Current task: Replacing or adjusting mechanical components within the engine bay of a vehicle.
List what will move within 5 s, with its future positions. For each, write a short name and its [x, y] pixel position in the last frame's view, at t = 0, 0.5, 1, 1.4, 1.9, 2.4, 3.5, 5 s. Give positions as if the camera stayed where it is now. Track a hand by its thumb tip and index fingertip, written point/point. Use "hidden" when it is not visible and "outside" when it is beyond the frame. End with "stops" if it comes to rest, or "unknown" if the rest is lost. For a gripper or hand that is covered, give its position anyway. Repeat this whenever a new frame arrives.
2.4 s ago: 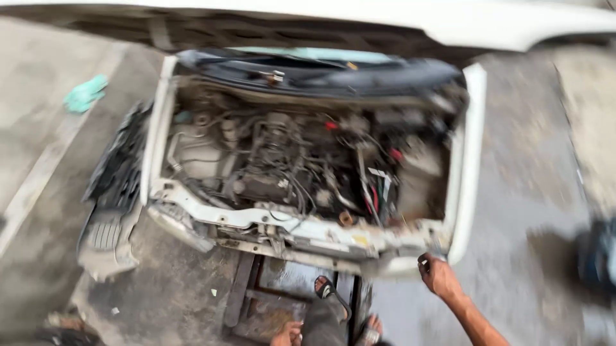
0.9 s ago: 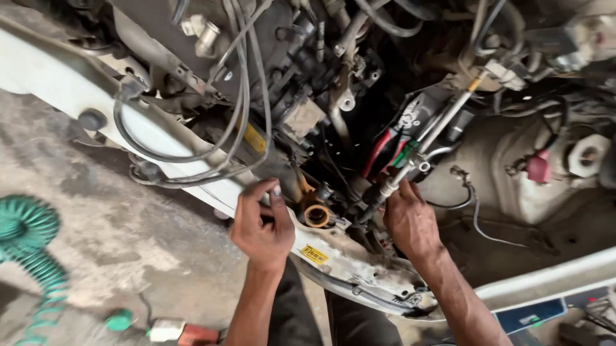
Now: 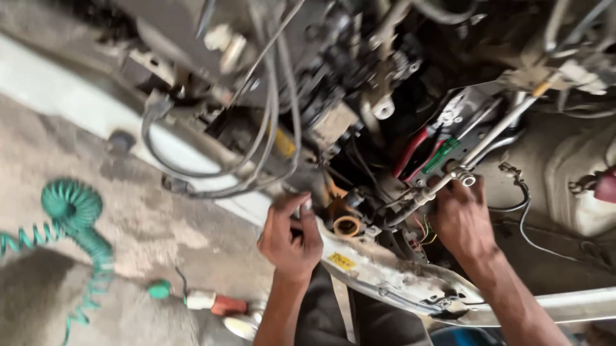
ratchet wrench with black handle: [467, 163] [538, 234] [489, 244] [441, 163] [460, 108] [395, 177] [399, 167] [378, 189]
chrome deep socket: [516, 106] [538, 128] [409, 135] [370, 119] [371, 117] [370, 118] [360, 111] [354, 119]
left hand: [308, 196]/[308, 190] [320, 194]/[320, 184] [401, 166]/[415, 155] [399, 153]/[401, 162] [389, 133]/[400, 141] [385, 137]/[388, 148] [383, 120]/[387, 127] [368, 129]/[370, 135]
right hand: [432, 203]/[433, 179] [509, 271]/[526, 270] unknown

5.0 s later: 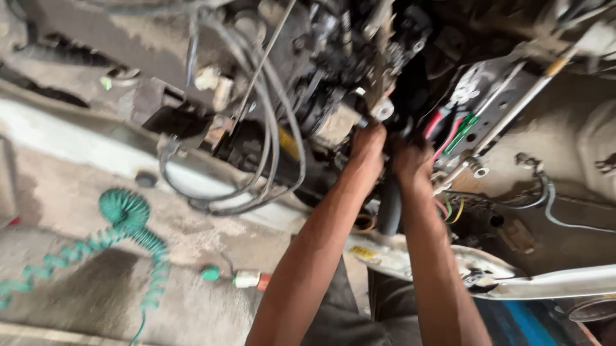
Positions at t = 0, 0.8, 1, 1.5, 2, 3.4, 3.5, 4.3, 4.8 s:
ratchet wrench with black handle: [393, 181] [526, 147] [541, 146] stops
chrome deep socket: [363, 99] [371, 88] [368, 85] [368, 81] [370, 75] [380, 75] stops
left hand: [378, 111]/[382, 115] [395, 99]/[391, 84] [393, 100]/[388, 84] [385, 93]/[397, 99] [398, 123]/[396, 123] [43, 64]/outside [43, 65]/outside [49, 70]/outside [53, 67]/outside
right hand: [397, 140]/[398, 134] [501, 136]/[543, 109] [506, 160]/[552, 126] [400, 110]/[402, 88] [394, 100]/[403, 88] [396, 92]/[408, 86] [397, 93]/[407, 81] [386, 97]/[412, 85] [391, 96]/[418, 80]

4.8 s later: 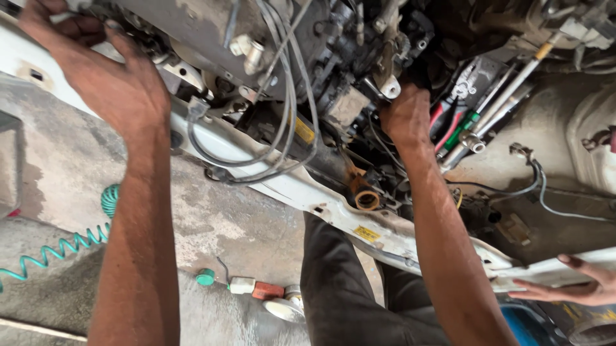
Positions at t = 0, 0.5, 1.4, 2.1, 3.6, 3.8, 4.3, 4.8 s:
left hand: [114, 44]/[53, 5] [114, 44]/[56, 3] [132, 37]/[127, 33] [123, 53]/[103, 35] [123, 47]/[66, 9] [124, 46]/[65, 7] [123, 47]/[63, 12] [117, 47]/[59, 11]
right hand: [381, 102]/[403, 90] [384, 108]/[405, 93] [391, 113]/[406, 104] [379, 111]/[396, 100] [384, 102]/[402, 85] [384, 105]/[404, 88] [381, 104]/[402, 82] [386, 110]/[402, 101]

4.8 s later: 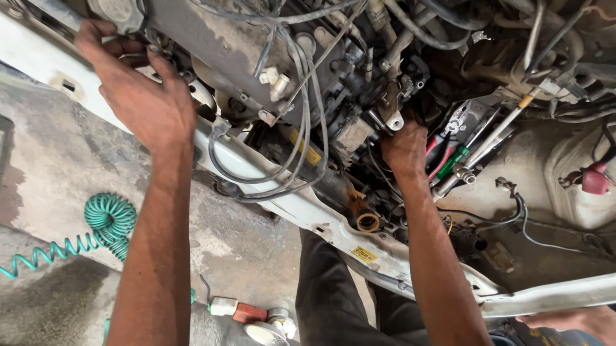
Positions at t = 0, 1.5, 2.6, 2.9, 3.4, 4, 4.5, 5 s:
right hand: [386, 137]/[401, 129] [386, 139]/[401, 125] [391, 143]/[398, 138] [389, 136]/[402, 114] [391, 128]/[390, 123] [387, 128]/[384, 120] [381, 127]/[379, 121] [388, 125]/[388, 111]

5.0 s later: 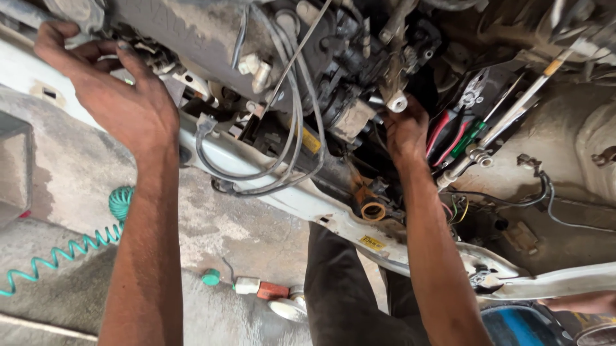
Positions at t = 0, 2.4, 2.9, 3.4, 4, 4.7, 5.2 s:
chrome deep socket: [377, 102] [388, 102] [389, 102] [373, 97] [379, 94] stops
right hand: [392, 102]/[392, 86] [373, 100]/[379, 87] [374, 102]/[382, 84] [369, 99]/[379, 87] [366, 93]/[379, 81] [373, 92]/[382, 81] [370, 92]/[386, 77]

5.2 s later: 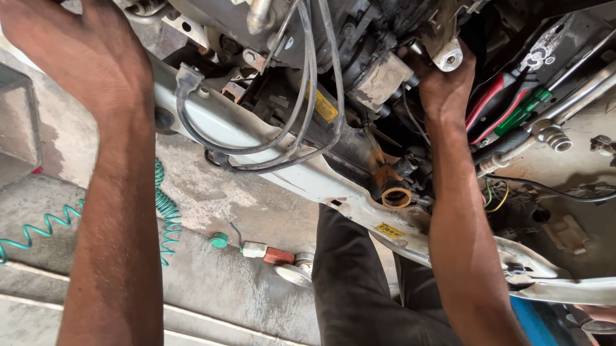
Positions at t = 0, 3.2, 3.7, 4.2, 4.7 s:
ratchet wrench with black handle: [572, 111] [572, 111] [572, 111] [572, 111] [551, 147]
chrome deep socket: [420, 51] hidden [454, 225] [374, 210] [411, 197]
left hand: outside outside [81, 40]/[84, 48] [384, 191]/[393, 160] [407, 186]/[409, 171]
right hand: [403, 52]/[427, 33] outside [446, 233]/[472, 212] [549, 248]/[579, 229] [505, 168]/[557, 149]

